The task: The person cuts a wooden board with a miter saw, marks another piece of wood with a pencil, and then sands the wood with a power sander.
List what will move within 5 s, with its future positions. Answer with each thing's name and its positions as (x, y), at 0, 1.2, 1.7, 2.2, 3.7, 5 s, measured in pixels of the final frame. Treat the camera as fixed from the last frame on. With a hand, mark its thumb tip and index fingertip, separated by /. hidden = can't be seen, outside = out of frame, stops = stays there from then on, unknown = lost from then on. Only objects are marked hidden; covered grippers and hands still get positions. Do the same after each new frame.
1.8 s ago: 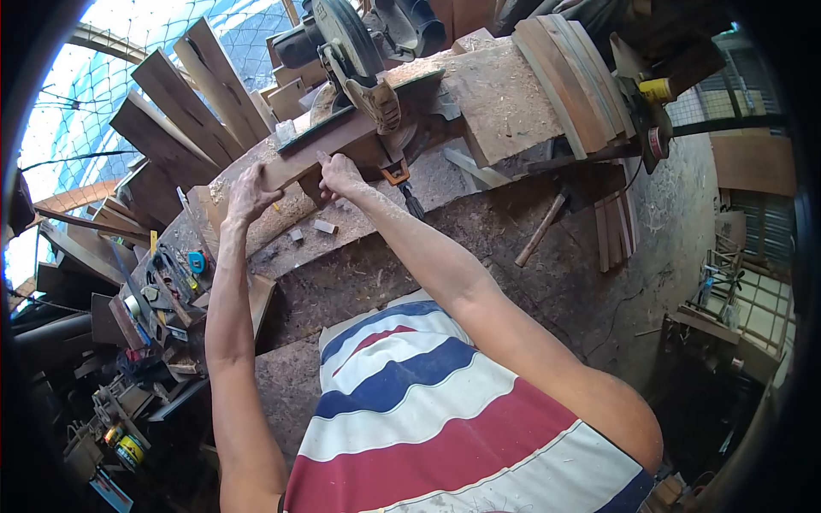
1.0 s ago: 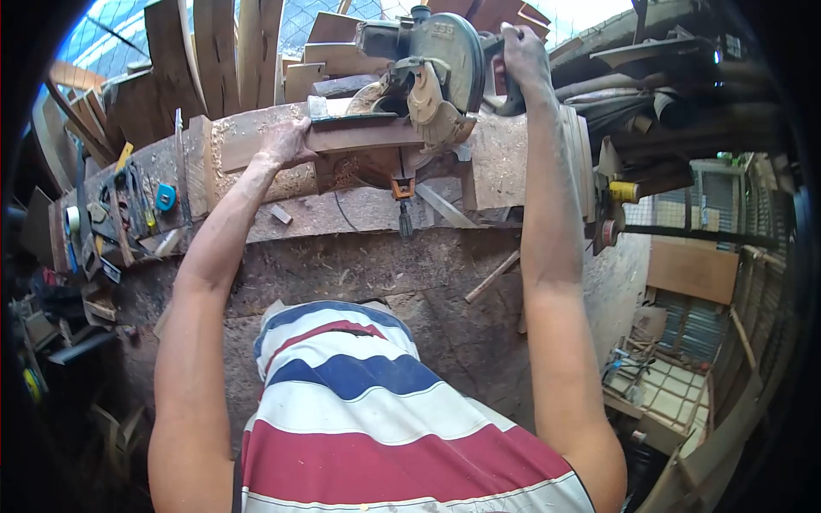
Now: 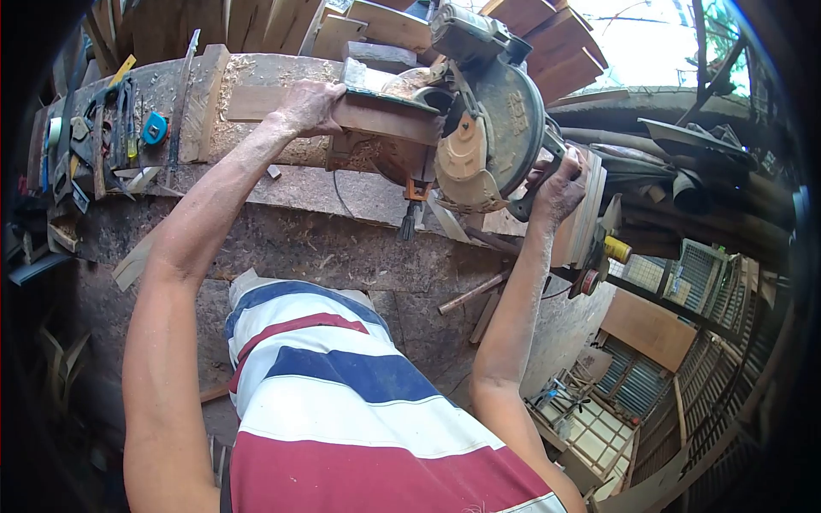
miter saw: (488, 122) (488, 127) (488, 125) (484, 126) (479, 131) (474, 136)
left hand: (338, 129)/(334, 95) (383, 130)/(386, 92) (383, 140)/(387, 93) stops
right hand: (576, 149)/(565, 144) (592, 154)/(567, 136) (593, 155)/(560, 137) (586, 165)/(556, 144) (577, 173)/(550, 150) (570, 180)/(545, 157)

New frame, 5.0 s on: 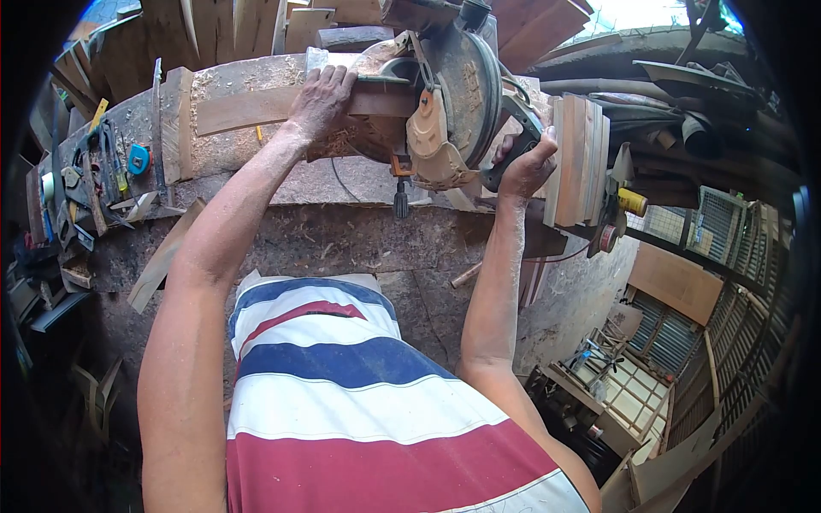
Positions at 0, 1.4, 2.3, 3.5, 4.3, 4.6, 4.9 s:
miter saw: (453, 100) (451, 104) (451, 106) (450, 108) (452, 111) (449, 113) (482, 68)
right hand: (556, 131)/(525, 109) (550, 139)/(521, 115) (545, 142)/(519, 118) (542, 145)/(509, 126) (536, 152)/(500, 152) (531, 156)/(494, 156) (593, 16)/(558, 43)

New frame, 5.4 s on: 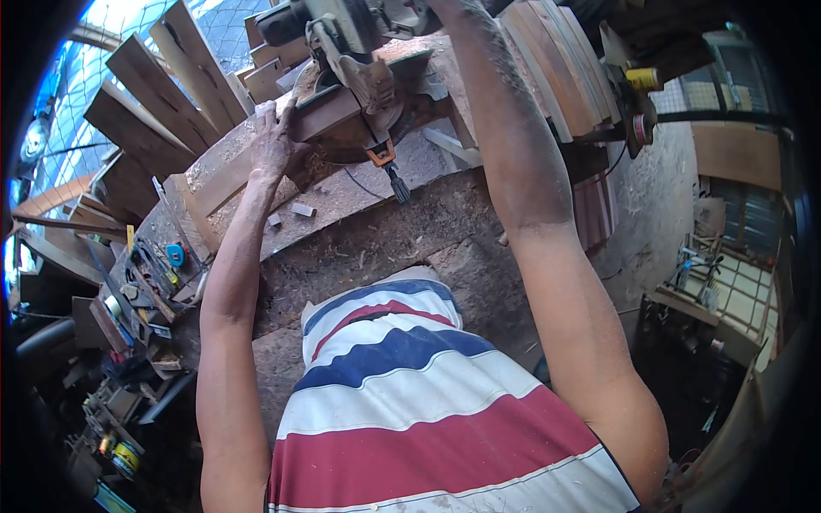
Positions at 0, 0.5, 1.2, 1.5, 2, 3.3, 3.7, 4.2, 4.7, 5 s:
short brown wooden board: (277, 156) (299, 156) (315, 288) (323, 288) (327, 297) (539, 105) (527, 67) (513, 78) stops
small wood offcut: hidden hidden (394, 118) (442, 198) hidden hidden hidden hidden hidden hidden
pale streaked wooden board: (228, 324) (228, 324) (228, 324) (228, 324) (228, 324) (228, 324) (228, 324) (228, 324) (229, 326) (265, 317)

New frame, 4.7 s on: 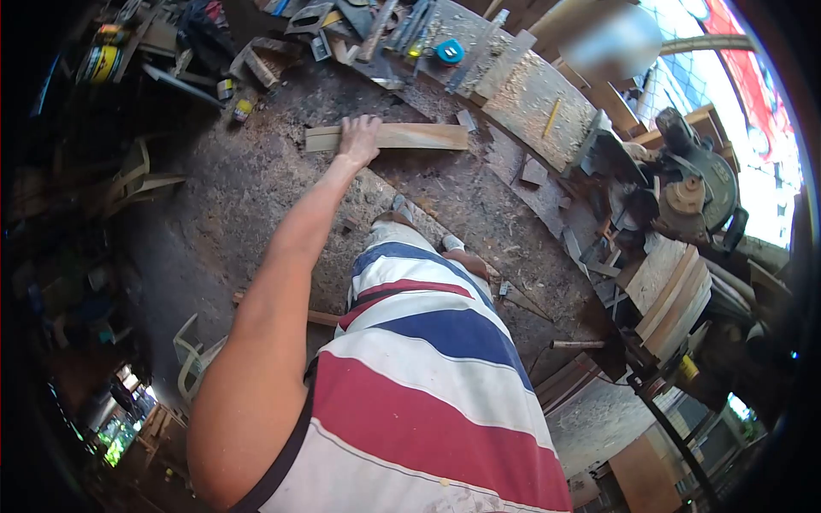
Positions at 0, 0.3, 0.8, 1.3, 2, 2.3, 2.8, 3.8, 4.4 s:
pale streaked wooden board: (387, 136) (432, 177) (432, 191) (432, 182) hidden hidden hidden (452, 199) (452, 199)
long reddish wooden plank: (316, 317) (316, 317) (316, 317) (316, 317) (316, 317) (309, 315) (298, 320) (384, 313) (377, 281)
left hand: (376, 150)/(380, 122) (419, 182)/(432, 163) (389, 262)/(374, 251) (381, 386)/(378, 389) (348, 348)/(350, 352) (346, 321)/(348, 328) (336, 331)/(344, 327) (300, 310)/(325, 291) (262, 292)/(279, 283)
right hand: (476, 367)/(477, 368) (494, 339)/(496, 338) (480, 233)/(490, 197) (486, 224)/(495, 203) (448, 349)/(460, 330) (433, 344)/(449, 328) (374, 321)/(382, 307) (472, 317)/(480, 308) (490, 295)/(496, 260)

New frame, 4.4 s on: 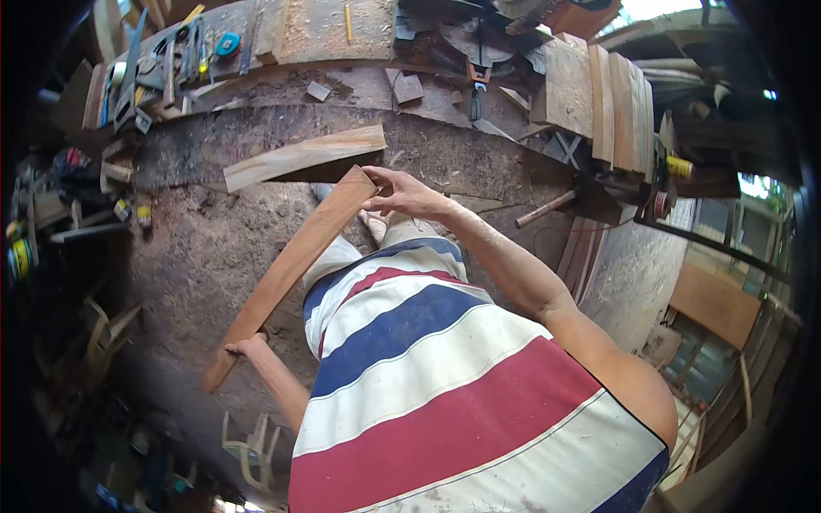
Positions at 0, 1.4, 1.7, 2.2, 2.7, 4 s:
long reddish wooden plank: (285, 269) (375, 30) (379, 15) (356, 12) (347, 2) (336, 13)
left hand: (220, 347)/(233, 331) (311, 11)/(294, 23) (363, 34)/(353, 3) (345, 5)/(314, 15) (366, 6)/outside (380, 34)/(383, 10)
right hand: (365, 205)/(361, 171) (521, 70)/(513, 78) (509, 58)/(505, 71) (492, 40)/(491, 48) (481, 35)/(479, 46) (424, 10)/(443, 16)

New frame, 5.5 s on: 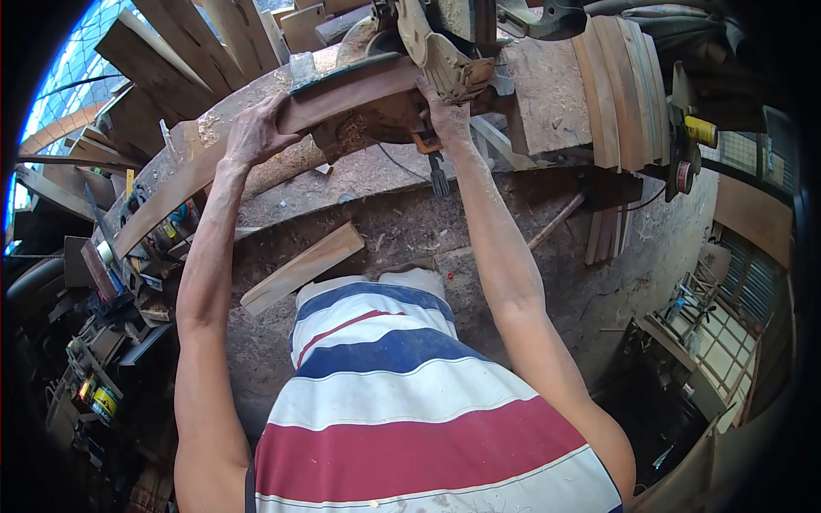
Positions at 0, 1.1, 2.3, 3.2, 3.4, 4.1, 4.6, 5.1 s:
miter saw: (449, 36) (425, 34) (426, 48) (432, 47) (431, 52) (428, 62) (429, 65) (433, 68)
long reddish wooden plank: (257, 133) (231, 151) stops
left hand: (297, 136)/(287, 92) (307, 131)/(287, 95) stops
right hand: (418, 85)/(425, 76) outside (550, 15)/(536, 18) (572, 17)/(527, 35) (571, 27)/(526, 46) (567, 51)/(526, 73) (562, 69)/(527, 83) (556, 86)/(516, 99)

